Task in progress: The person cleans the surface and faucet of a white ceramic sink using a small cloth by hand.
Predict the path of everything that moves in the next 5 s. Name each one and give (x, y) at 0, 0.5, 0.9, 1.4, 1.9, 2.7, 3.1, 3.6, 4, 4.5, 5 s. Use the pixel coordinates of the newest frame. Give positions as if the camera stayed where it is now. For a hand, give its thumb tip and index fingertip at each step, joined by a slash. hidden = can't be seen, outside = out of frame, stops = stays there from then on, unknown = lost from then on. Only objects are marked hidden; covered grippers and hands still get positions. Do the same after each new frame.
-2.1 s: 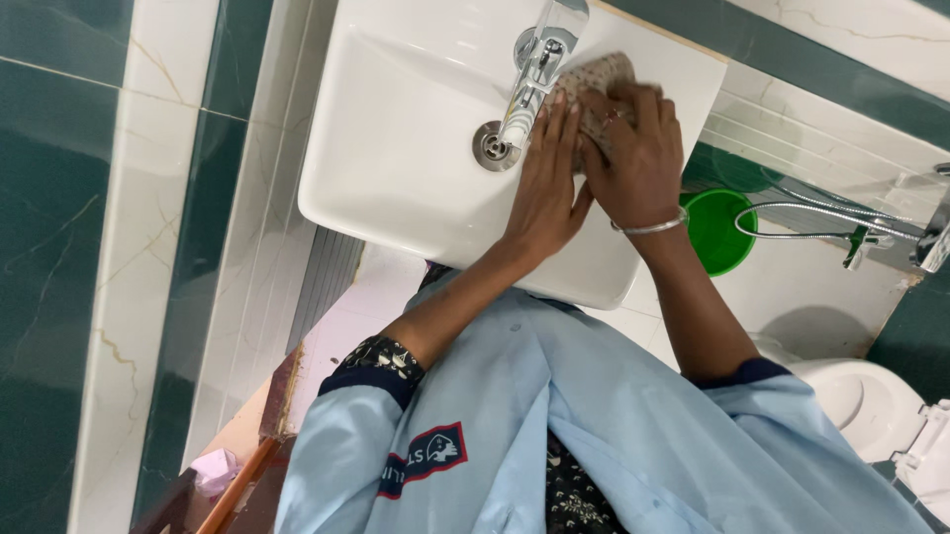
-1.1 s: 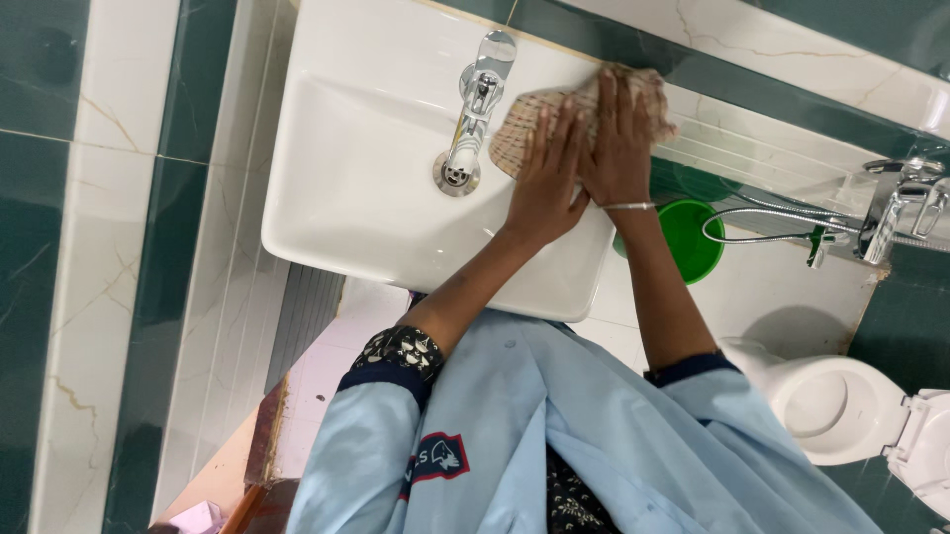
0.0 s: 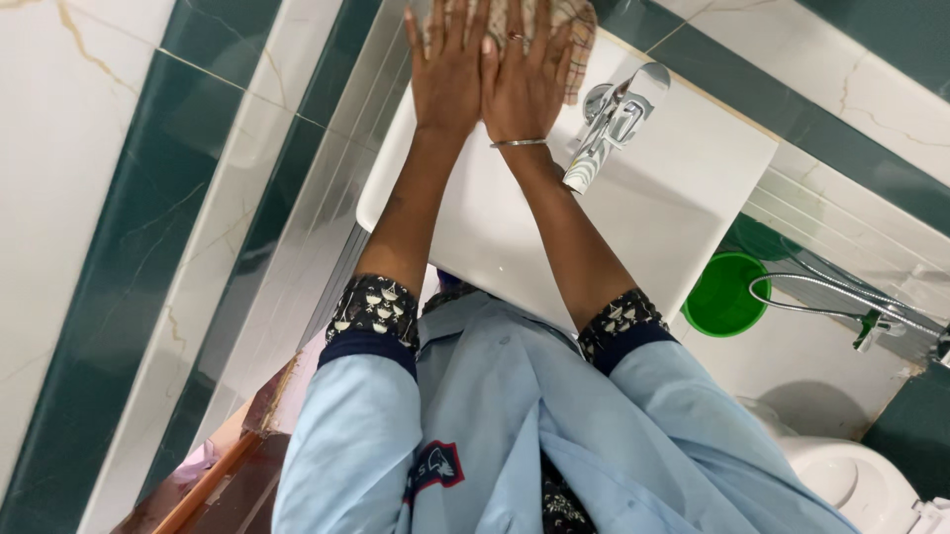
beige checked cloth: (512, 33) (487, 181) (557, 212) (432, 210) (589, 207) (542, 274) (727, 126) (720, 181) (523, 59) (457, 39) (612, 224)
left hand: (488, 43)/outside (483, 205)/(479, 153) (555, 260)/(559, 198) (458, 255)/(424, 207) (578, 263)/(577, 195) (577, 345)/(555, 272) (686, 231)/(674, 149) (665, 270)/(686, 203) (515, 140)/(498, 83) (447, 106)/(420, 61) (586, 278)/(590, 230)
right hand: (487, 38)/outside (490, 196)/(488, 155) (543, 247)/(554, 215) (440, 253)/(436, 208) (559, 250)/(591, 193) (555, 330)/(556, 272) (674, 211)/(702, 135) (678, 220)/(713, 184) (522, 112)/(533, 59) (441, 85)/(440, 33) (612, 276)/(620, 247)

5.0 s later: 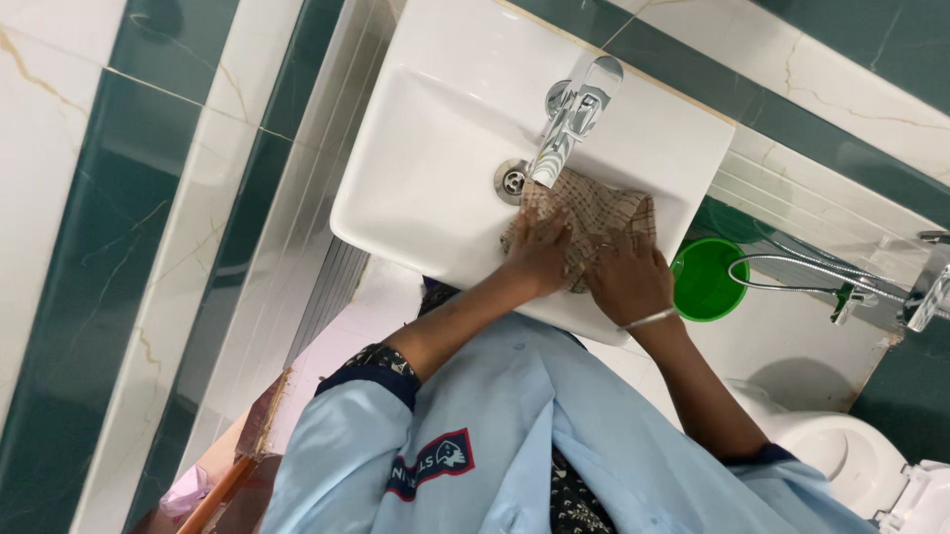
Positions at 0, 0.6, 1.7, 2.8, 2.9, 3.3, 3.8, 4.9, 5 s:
beige checked cloth: (586, 220) (404, 136) (427, 222) (555, 265) (612, 250) (643, 107) (636, 96) (503, 62) (502, 62)
left hand: (564, 273)/(567, 227) (410, 204)/(394, 147) (461, 272)/(437, 230) (600, 313)/(599, 266) (636, 275)/(641, 233) (619, 194)/(618, 128) (603, 199)/(607, 136) (493, 97)/(499, 51) (475, 76)/(482, 32)
right hand: (588, 270)/(594, 241) (399, 194)/(400, 130) (447, 259)/(433, 219) (587, 300)/(584, 275) (642, 275)/(641, 244) (601, 159)/(618, 90) (596, 143)/(615, 89) (495, 91)/(518, 46) (481, 76)/(499, 29)

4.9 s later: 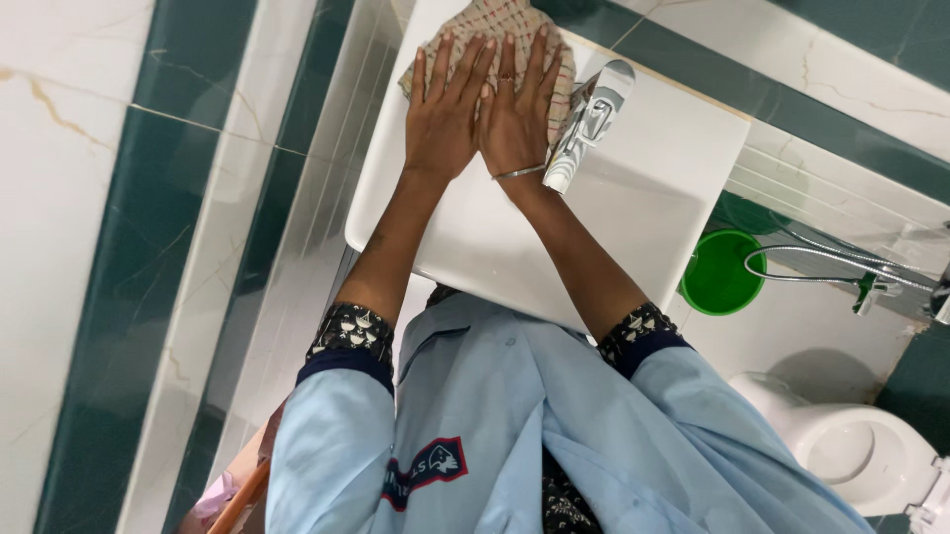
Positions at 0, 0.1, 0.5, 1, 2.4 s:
beige checked cloth: (493, 56) (492, 57) (424, 125) (594, 203) (574, 228)
left hand: (485, 92)/(489, 46) (466, 72)/(470, 26) (434, 199)/(424, 142) (571, 254)/(577, 194) (592, 285)/(589, 240)
right hand: (487, 86)/(508, 39) (472, 72)/(488, 23) (429, 176)/(426, 123) (568, 237)/(593, 190) (588, 272)/(589, 226)

